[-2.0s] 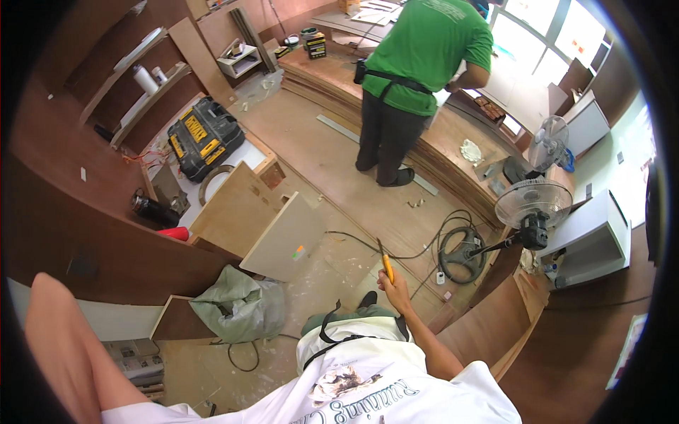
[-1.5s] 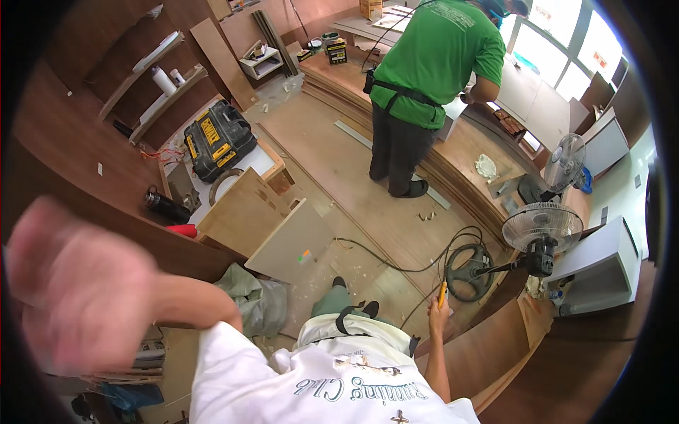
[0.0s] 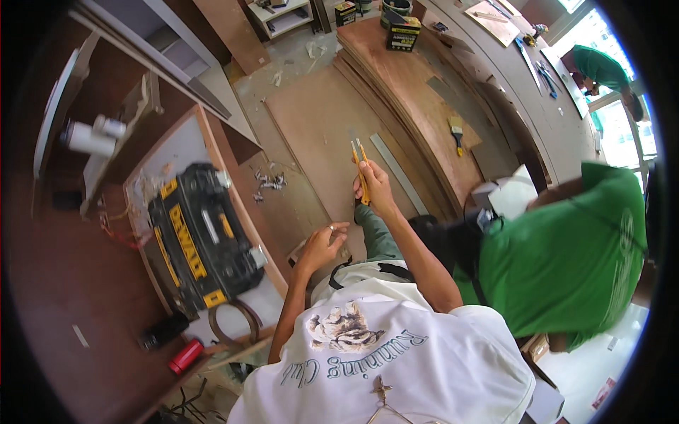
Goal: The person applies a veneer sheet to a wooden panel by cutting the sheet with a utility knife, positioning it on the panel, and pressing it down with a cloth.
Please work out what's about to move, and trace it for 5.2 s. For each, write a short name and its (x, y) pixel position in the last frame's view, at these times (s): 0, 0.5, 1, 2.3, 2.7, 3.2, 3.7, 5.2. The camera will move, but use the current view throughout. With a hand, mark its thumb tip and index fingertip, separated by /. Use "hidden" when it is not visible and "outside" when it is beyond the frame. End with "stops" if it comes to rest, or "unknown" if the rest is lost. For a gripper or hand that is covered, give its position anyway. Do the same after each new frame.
yellow utility knife: (362, 173) (319, 67) (305, 25) outside outside (243, 24) (236, 113) (381, 416)
narrow white rectangular board: hidden outside outside outside outside (243, 48) (289, 143) (418, 418)
left hand: (344, 238)/(346, 225) (282, 119)/(284, 114) (237, 32)/(239, 31) (249, 20)/(248, 25) (253, 14)/(250, 19) (246, 54)/(252, 63) (291, 150)/(288, 148) (419, 412)/(418, 406)
right hand: (364, 164)/(353, 165) (318, 65)/(317, 72) (297, 28)/(301, 31) outside outside (249, 29)/(245, 30) (242, 111)/(242, 122) (385, 418)/(388, 414)

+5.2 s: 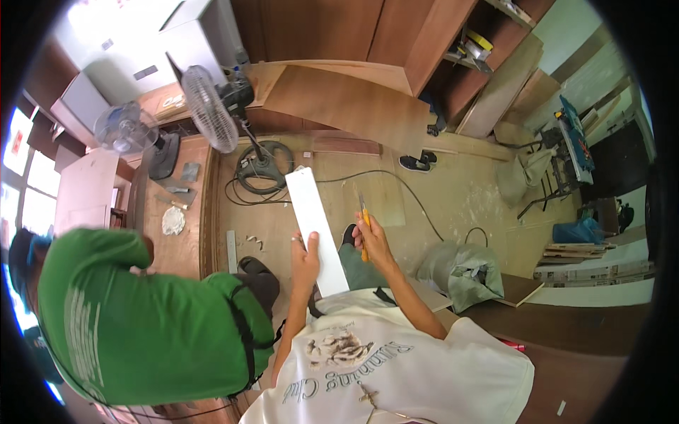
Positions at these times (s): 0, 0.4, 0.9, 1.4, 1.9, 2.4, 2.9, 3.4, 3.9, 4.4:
yellow utility knife: (365, 225) (396, 95) (401, 125) (389, 86) (339, 62) (310, 73) stops
narrow white rectangular board: (316, 230) (332, 146) (333, 101) (297, 93) (309, 79) (293, 73) stops
left hand: (313, 234)/(311, 232) (327, 141)/(326, 148) (326, 97)/(328, 106) (297, 90)/(296, 98) (311, 78)/(306, 84) (298, 74)/(296, 78) (281, 70)/(272, 69) stops
right hand: (362, 221)/(356, 216) (392, 96)/(385, 94) (396, 123)/(396, 126) (386, 85)/(386, 88) (337, 64)/(337, 61) (311, 79)/(312, 71) stops

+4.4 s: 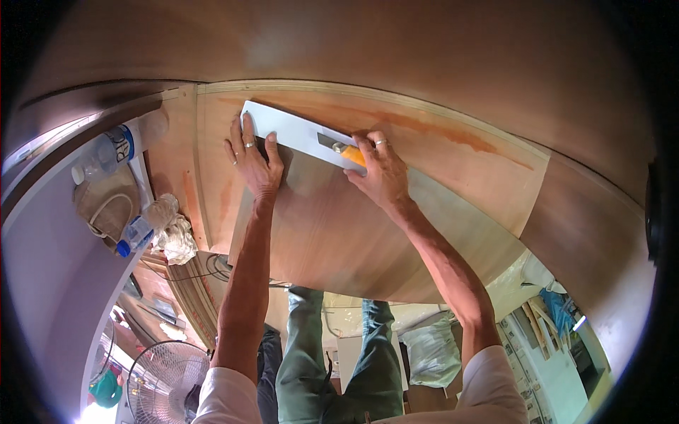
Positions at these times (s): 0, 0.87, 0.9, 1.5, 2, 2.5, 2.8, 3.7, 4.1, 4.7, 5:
yellow utility knife: (352, 154) (350, 154) (349, 153) (356, 130) (312, 112) (308, 113) (307, 114) (337, 135) stops
left hand: (272, 134)/(246, 116) (276, 134)/(258, 113) (279, 136)/(259, 114) (315, 145)/(264, 116) stops
right hand: (352, 172)/(358, 140) (349, 171)/(356, 138) (349, 171)/(356, 138) (351, 150)/(356, 124) (316, 115)/(322, 112) (315, 119)/(320, 115) (315, 121)/(321, 114) (340, 167)/(337, 126) stops

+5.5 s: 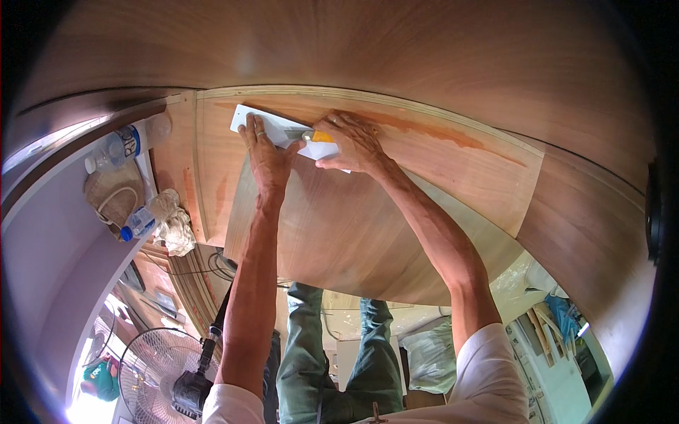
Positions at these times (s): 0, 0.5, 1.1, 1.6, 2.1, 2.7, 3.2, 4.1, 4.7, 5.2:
yellow utility knife: (321, 137) (322, 138) (322, 140) (324, 142) (323, 140) (321, 139) (323, 139) (323, 140) (297, 114) (295, 114)
left hand: (302, 144)/(256, 117) (303, 144)/(258, 119) (305, 147)/(261, 125) (310, 153)/(266, 127) (313, 152)/(265, 127) unknown
right hand: (325, 167)/(320, 126) (324, 167)/(320, 128) (323, 167)/(320, 130) (325, 168)/(321, 132) (325, 169)/(321, 129) (323, 167)/(320, 128) (326, 167)/(321, 130) (325, 167)/(323, 129) (305, 120)/(312, 113) (299, 118)/(308, 112)

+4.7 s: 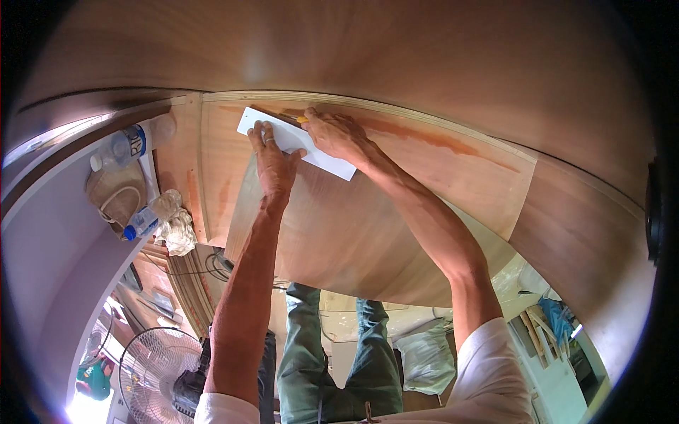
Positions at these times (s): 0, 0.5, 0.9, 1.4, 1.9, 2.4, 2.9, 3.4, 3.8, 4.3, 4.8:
right hand: (309, 126)/(315, 119) (304, 124)/(312, 118) (303, 126)/(308, 121) (303, 129)/(301, 123) (301, 126)/(303, 122) (302, 128)/(303, 122) (304, 124)/(311, 112) (300, 125)/(307, 115) (298, 127)/(303, 113) (297, 124)/(300, 117) (304, 127)/(303, 124)

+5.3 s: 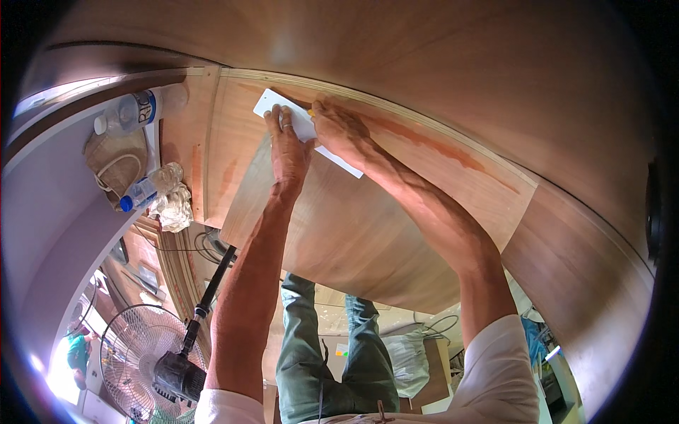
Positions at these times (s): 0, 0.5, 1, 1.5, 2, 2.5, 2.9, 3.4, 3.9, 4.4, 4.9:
yellow utility knife: (311, 112) (320, 115) (320, 114) (316, 113) (319, 115) (314, 114) (326, 117) (213, 115) (146, 166) stops
narrow white rectangular board: (308, 131) (311, 133) (309, 133) (308, 132) (308, 133) (306, 133) (311, 133) (337, 127) (316, 129) (304, 131) (205, 166)
left hand: (307, 139)/(285, 107) (311, 140)/(285, 106) (311, 140)/(285, 106) (308, 138)/(283, 107) (311, 141)/(284, 107) (307, 139)/(283, 107) (315, 140)/(286, 107) (325, 140)/(295, 107) (325, 127)/(280, 112) (306, 132)/(277, 117) (225, 162)/(192, 141)
right hand: (322, 119)/(320, 111) (323, 122)/(325, 110) (319, 117)/(324, 109) (317, 120)/(319, 113) (321, 122)/(326, 111) (315, 118)/(320, 109) (327, 120)/(331, 114) (219, 128)/(218, 114) (347, 162)/(366, 141) (324, 181)/(336, 150) (319, 146)/(332, 120)

